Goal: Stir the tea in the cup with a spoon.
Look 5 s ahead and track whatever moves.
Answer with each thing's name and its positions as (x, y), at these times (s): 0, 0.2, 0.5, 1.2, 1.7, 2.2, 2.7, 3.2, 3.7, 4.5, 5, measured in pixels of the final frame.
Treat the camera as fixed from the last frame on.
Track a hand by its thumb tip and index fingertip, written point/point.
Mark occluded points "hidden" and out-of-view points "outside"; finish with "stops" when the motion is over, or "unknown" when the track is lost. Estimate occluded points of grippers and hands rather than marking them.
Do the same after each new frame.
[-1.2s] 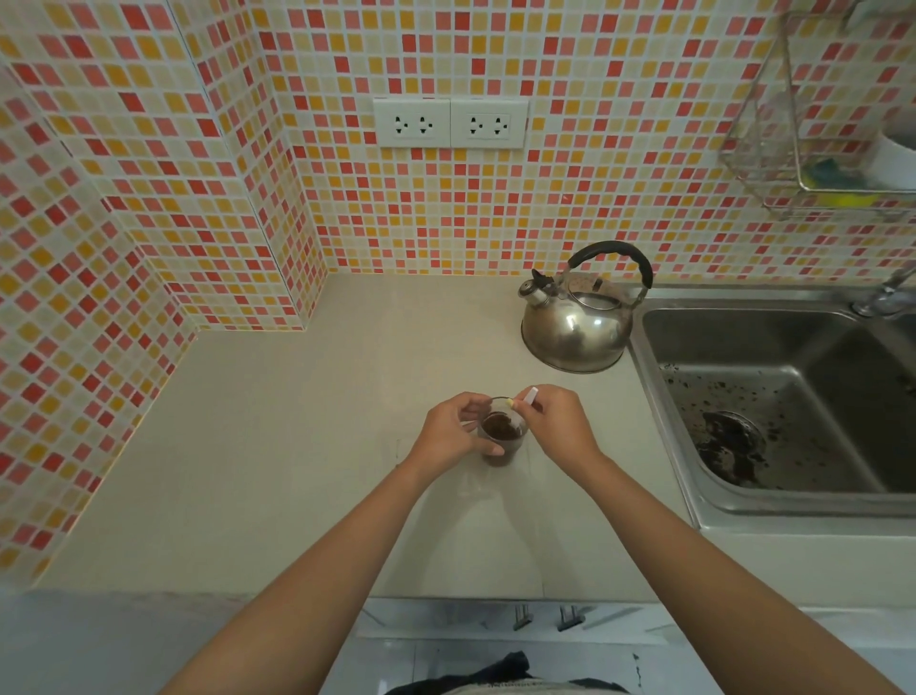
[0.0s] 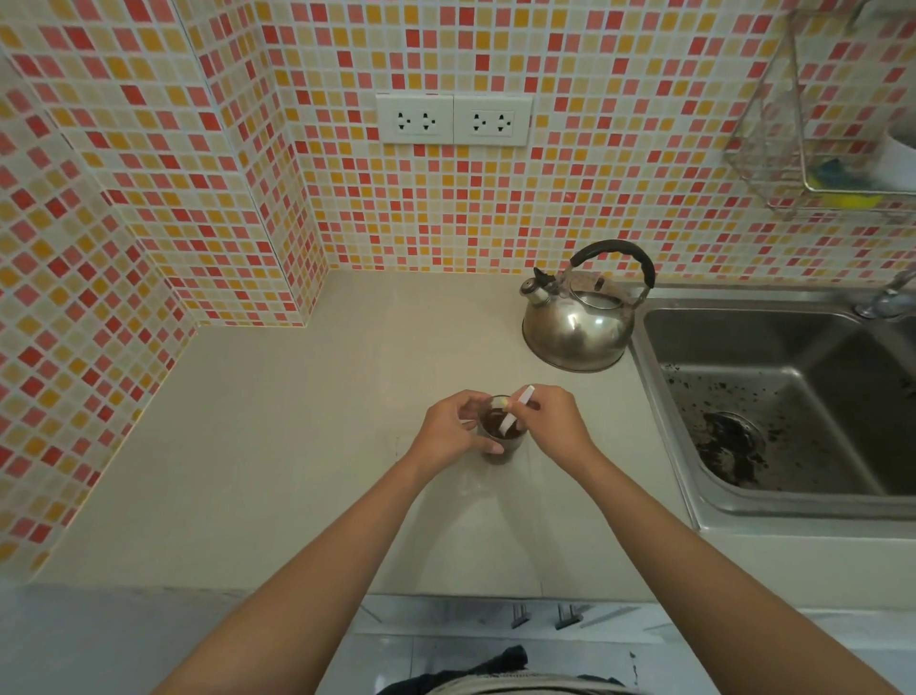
right hand: (507, 402)/(507, 413) (514, 396)/(515, 409) (514, 396)/(514, 408) (514, 402)/(515, 416) (506, 401)/(503, 409) (517, 397)/(516, 408) (515, 387)/(515, 394) (516, 397)/(515, 410) stops

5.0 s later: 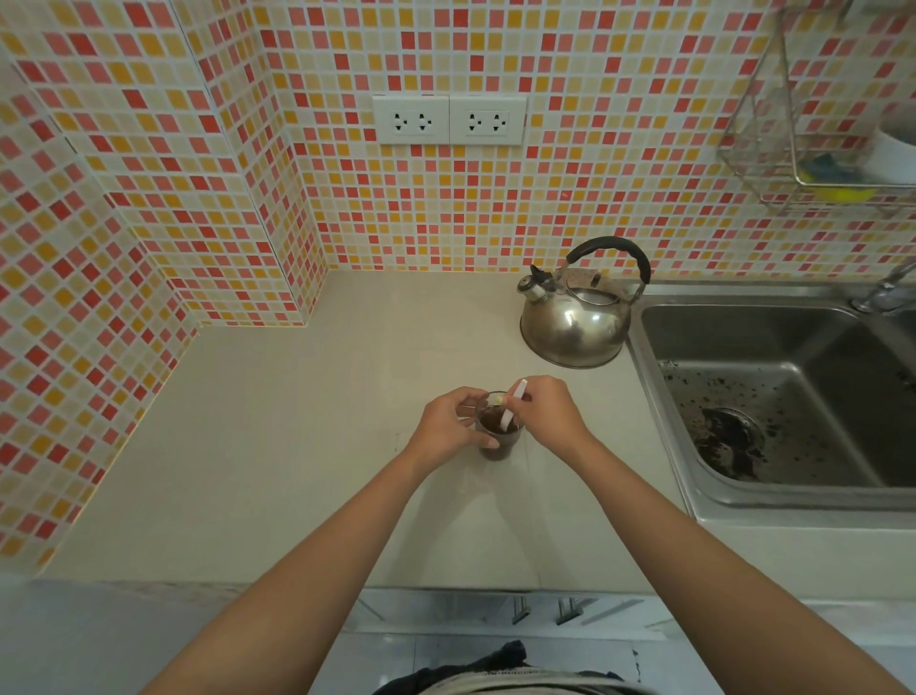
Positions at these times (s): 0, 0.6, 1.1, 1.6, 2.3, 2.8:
right hand: (507, 397)/(507, 408) (503, 386)/(502, 395) (512, 392)/(511, 403) (515, 393)/(517, 408) (515, 389)/(517, 404) (521, 395)/(525, 418)

